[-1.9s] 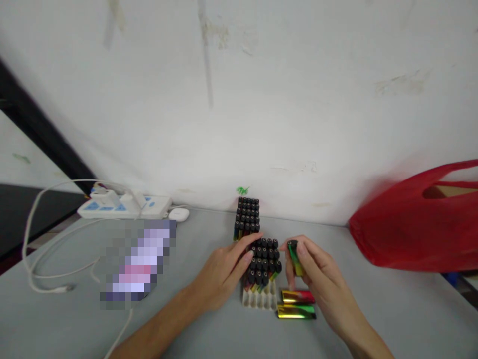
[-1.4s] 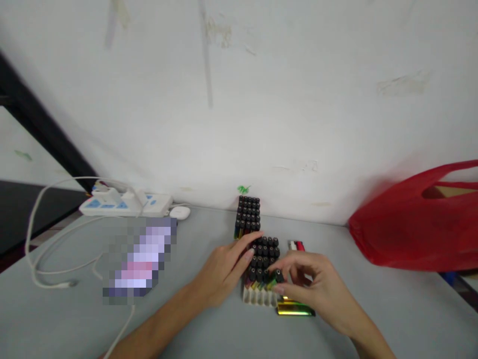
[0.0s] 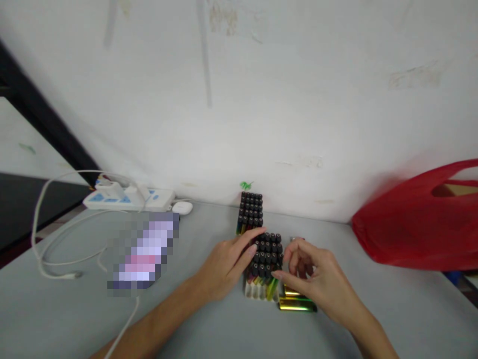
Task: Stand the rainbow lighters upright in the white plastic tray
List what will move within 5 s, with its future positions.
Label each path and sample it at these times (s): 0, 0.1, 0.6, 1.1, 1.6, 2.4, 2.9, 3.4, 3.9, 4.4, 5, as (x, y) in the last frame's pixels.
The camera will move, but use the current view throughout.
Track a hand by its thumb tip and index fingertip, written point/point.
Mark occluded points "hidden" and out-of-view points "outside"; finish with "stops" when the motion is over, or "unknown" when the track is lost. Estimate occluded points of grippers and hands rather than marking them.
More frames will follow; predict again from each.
green-yellow rainbow lighter: (273, 285) (273, 285) (274, 283) (274, 289) (277, 283) (275, 275) stops
red-yellow rainbow lighter: (304, 244) (304, 244) (304, 244) (304, 244) (304, 244) (304, 244) (312, 250) (303, 240) (300, 254) (307, 256) (306, 254)
right hand: (270, 275)/(283, 267) (271, 280)/(279, 265) (272, 283)/(281, 280) (272, 300)/(281, 293) (278, 292)/(283, 282) (305, 240)/(308, 238) (309, 250)/(312, 256) (299, 237)/(295, 245) (293, 237)/(298, 267) (296, 241)/(305, 268) (296, 236)/(300, 267)

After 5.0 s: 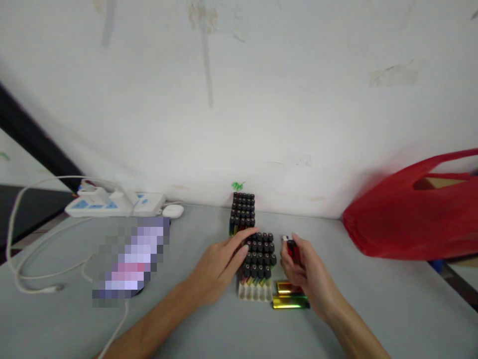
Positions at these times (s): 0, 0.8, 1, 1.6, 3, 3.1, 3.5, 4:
red-yellow rainbow lighter: (294, 252) (290, 257) (288, 259) (293, 250) (279, 278) (279, 277) (274, 275) (274, 275)
yellow lighter with silvery top: (285, 239) (285, 239) (285, 239) (285, 239) (285, 239) (285, 239) (285, 239) (287, 252)
right hand: (287, 234)/(292, 265) (283, 239)/(291, 268) (281, 240)/(289, 268) (289, 231)/(280, 249) (271, 286)/(273, 278) (271, 286)/(273, 277) (282, 247)/(282, 246) (286, 247)/(290, 251)

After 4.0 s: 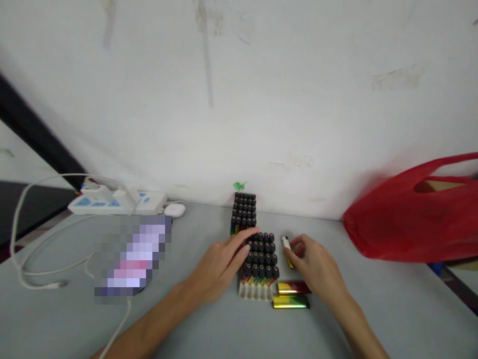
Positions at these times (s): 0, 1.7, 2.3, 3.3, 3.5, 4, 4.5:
yellow lighter with silvery top: (288, 252) (308, 259) (309, 256) (303, 260) (288, 275) (254, 301) (248, 288)
right hand: (287, 248)/(291, 251) (305, 242)/(309, 275) (305, 243)/(309, 274) (306, 246)/(291, 256) (287, 276)/(278, 274) (256, 306)/(252, 299) (258, 301)/(250, 282)

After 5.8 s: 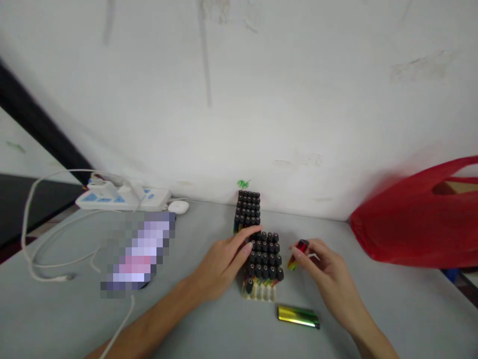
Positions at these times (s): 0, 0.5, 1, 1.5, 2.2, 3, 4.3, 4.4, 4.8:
red-gold rainbow lighter: (298, 255) (303, 258) (303, 263) (304, 262) (302, 266) (299, 263) (258, 288) stops
right hand: (294, 248)/(300, 262) (303, 240)/(296, 270) (296, 245)/(305, 279) (297, 246)/(304, 277) (295, 247)/(302, 279) (297, 243)/(287, 262) (276, 289)/(274, 274) (285, 277)/(288, 281) (303, 324)/(297, 302)

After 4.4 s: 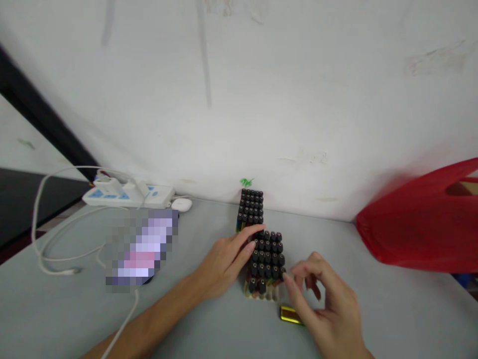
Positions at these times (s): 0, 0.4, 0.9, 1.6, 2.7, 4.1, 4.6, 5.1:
green-gold rainbow lighter: (293, 315) (300, 317) (299, 323) (310, 253) (305, 269) (307, 267) (306, 271) (277, 296)
right hand: (288, 276)/(291, 281) (305, 325)/(299, 302) (296, 338)/(297, 324) (303, 251)/(305, 267) (295, 254)/(306, 283) (300, 247)/(306, 280) (305, 255)/(297, 261) (273, 307)/(264, 290)

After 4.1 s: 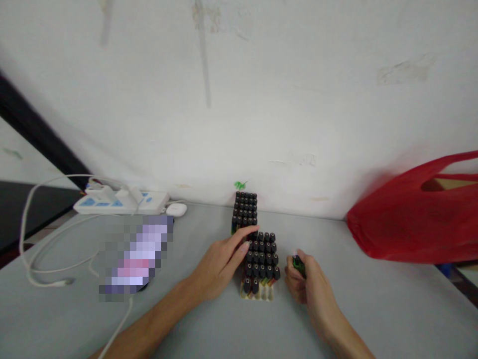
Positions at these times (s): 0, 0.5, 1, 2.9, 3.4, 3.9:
green-gold rainbow lighter: (299, 265) (297, 268) (271, 294) (263, 287) stops
left hand: (249, 244)/(259, 230) (249, 244)/(259, 230) (249, 243)/(259, 230) (247, 243)/(255, 224) (247, 245)/(256, 227) (247, 244)/(248, 219)
right hand: (293, 246)/(299, 278) (296, 253)/(289, 260) (268, 306)/(259, 290) unknown

